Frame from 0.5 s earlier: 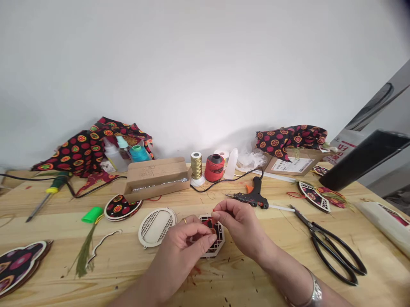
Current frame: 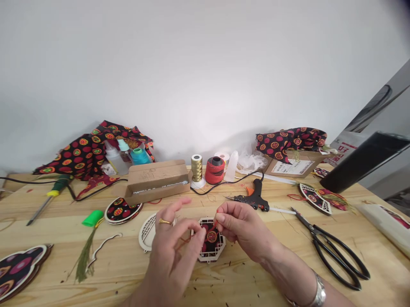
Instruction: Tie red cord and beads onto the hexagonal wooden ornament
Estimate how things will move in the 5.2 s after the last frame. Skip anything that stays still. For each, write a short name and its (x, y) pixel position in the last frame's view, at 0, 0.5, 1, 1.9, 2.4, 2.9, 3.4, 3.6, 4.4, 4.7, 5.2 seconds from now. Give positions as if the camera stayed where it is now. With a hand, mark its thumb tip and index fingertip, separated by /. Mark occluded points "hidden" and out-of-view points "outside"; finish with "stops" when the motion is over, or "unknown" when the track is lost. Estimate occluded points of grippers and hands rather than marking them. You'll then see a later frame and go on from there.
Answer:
red cord: (215, 223) (210, 226) (212, 228) (211, 227) (209, 228) (207, 231) (208, 231) (208, 232) (205, 227) (205, 228) (200, 229)
left hand: (199, 230)/(204, 231) (204, 225)/(214, 217) (209, 229)/(214, 245) (208, 228)/(214, 240) (215, 232)/(217, 221) (208, 227)/(213, 227) (210, 227)/(214, 228) (210, 228)/(214, 228) (202, 219)/(205, 223) stops
right hand: (215, 214)/(219, 221) (210, 216)/(214, 225) (211, 216)/(214, 224) (211, 218)/(215, 224) (209, 222)/(213, 228) (208, 222)/(212, 227) (208, 223)/(212, 226) (207, 223)/(211, 227) (210, 221)/(210, 225) (212, 212)/(215, 226) (206, 243)/(203, 252)

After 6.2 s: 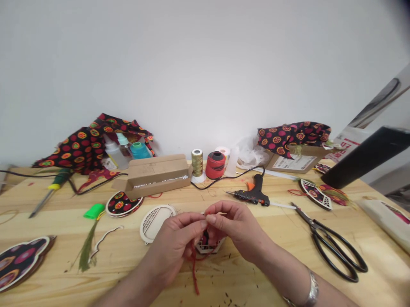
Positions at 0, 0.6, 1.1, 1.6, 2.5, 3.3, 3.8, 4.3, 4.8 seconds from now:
red cord: (194, 260) (196, 261) (196, 261) (196, 257) (193, 261) (215, 221) (215, 222) (203, 238) (208, 236)
left hand: (209, 220)/(213, 222) (211, 221)/(217, 220) (213, 223)/(218, 221) (209, 217)/(215, 218) (209, 219)/(213, 220) (216, 231)/(221, 235) (216, 231)/(225, 229) (195, 211)/(198, 205) (213, 225)/(213, 209)
right hand: (208, 216)/(208, 216) (210, 214)/(213, 218) (209, 215)/(212, 219) (209, 211)/(206, 219) (215, 212)/(215, 217) (216, 209)/(218, 213) (214, 208)/(219, 217) (211, 213)/(217, 219) (211, 217)/(213, 222)

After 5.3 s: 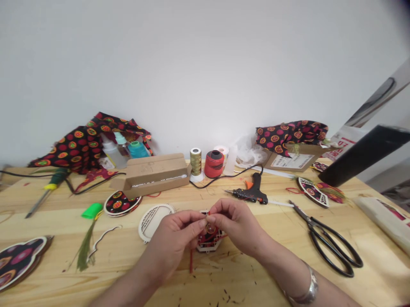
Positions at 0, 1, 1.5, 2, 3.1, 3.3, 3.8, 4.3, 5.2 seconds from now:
red cord: (200, 240) (203, 226) (199, 221) (193, 245) (201, 257) (201, 257) (200, 256) (207, 250) (218, 244)
left hand: (208, 220)/(212, 221) (202, 213)/(204, 217) (199, 209)/(200, 210) (202, 211)/(201, 213) (210, 219)/(213, 225) (209, 219)/(213, 224) (207, 218)/(207, 231) (202, 213)/(207, 215) (213, 226)/(212, 231)
right hand: (209, 217)/(211, 219) (210, 210)/(206, 218) (205, 233)/(201, 233) (205, 248)/(201, 245) (207, 211)/(211, 215) (206, 212)/(210, 216) (206, 216)/(210, 217) (209, 212)/(214, 216) (215, 207)/(217, 209)

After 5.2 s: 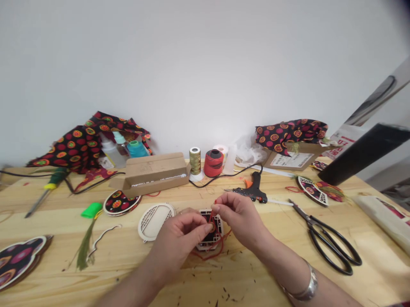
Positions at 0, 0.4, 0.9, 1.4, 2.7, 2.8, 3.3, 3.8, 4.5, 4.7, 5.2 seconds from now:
red cord: (217, 243) (211, 229) (213, 226) (216, 229) (210, 236) (210, 236) (207, 238) (208, 234) (197, 214) (196, 216) (192, 230)
left hand: (212, 225)/(211, 230) (212, 227)/(209, 238) (217, 233)/(220, 241) unknown
right hand: (214, 206)/(216, 208) (213, 208)/(215, 211) (215, 203)/(220, 208) (210, 210)/(217, 215) (203, 218)/(210, 220) (203, 218)/(209, 219) (203, 217)/(209, 220) (205, 209)/(207, 220) (206, 233)/(205, 238) (204, 244)/(199, 245) (208, 208)/(208, 210)

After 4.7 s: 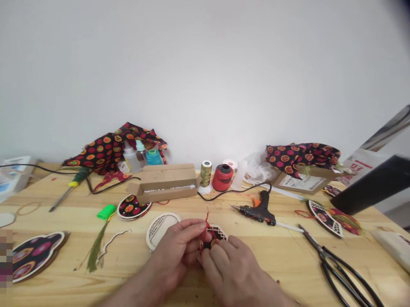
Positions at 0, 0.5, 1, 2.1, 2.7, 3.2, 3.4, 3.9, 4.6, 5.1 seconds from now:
red cord: (206, 230) (202, 245) (208, 253) (205, 257) (204, 258) (203, 259) (204, 257) (211, 249) (222, 237) (228, 238)
left hand: (207, 224)/(207, 228) (214, 228)/(214, 232) (222, 238)/(222, 244) (219, 234)/(222, 236) (219, 234)/(225, 234) (219, 234)/(221, 239) (216, 231)/(219, 236) (215, 233)/(218, 241) (224, 246)/(230, 251) (204, 228)/(208, 235)
right hand: (211, 262)/(206, 262) (219, 225)/(218, 226) (215, 228)/(219, 234) (215, 228)/(218, 234) (216, 227)/(217, 234) (215, 229)/(219, 233) (216, 228)/(219, 234) (223, 224)/(222, 232) (224, 222)/(228, 230) (224, 223)/(228, 230)

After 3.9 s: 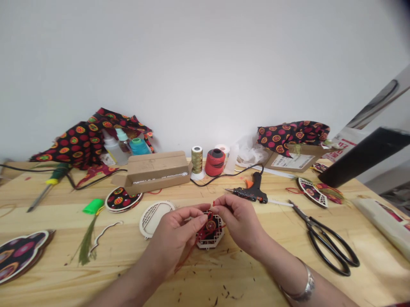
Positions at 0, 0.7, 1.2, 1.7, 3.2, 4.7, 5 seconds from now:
red cord: (204, 230) (213, 219) (219, 218) (214, 222) (224, 220) (188, 254) (186, 254)
left hand: (207, 216)/(210, 222) (216, 227)/(223, 230) (195, 212)/(199, 218) (212, 223)/(215, 208) outside (211, 224)/(215, 225) (210, 223)/(213, 226)
right hand: (214, 206)/(214, 214) (214, 204)/(219, 211) (214, 205)/(219, 212) (210, 209)/(215, 216) (227, 197)/(231, 205) (208, 218)/(213, 221) (206, 219)/(211, 220)

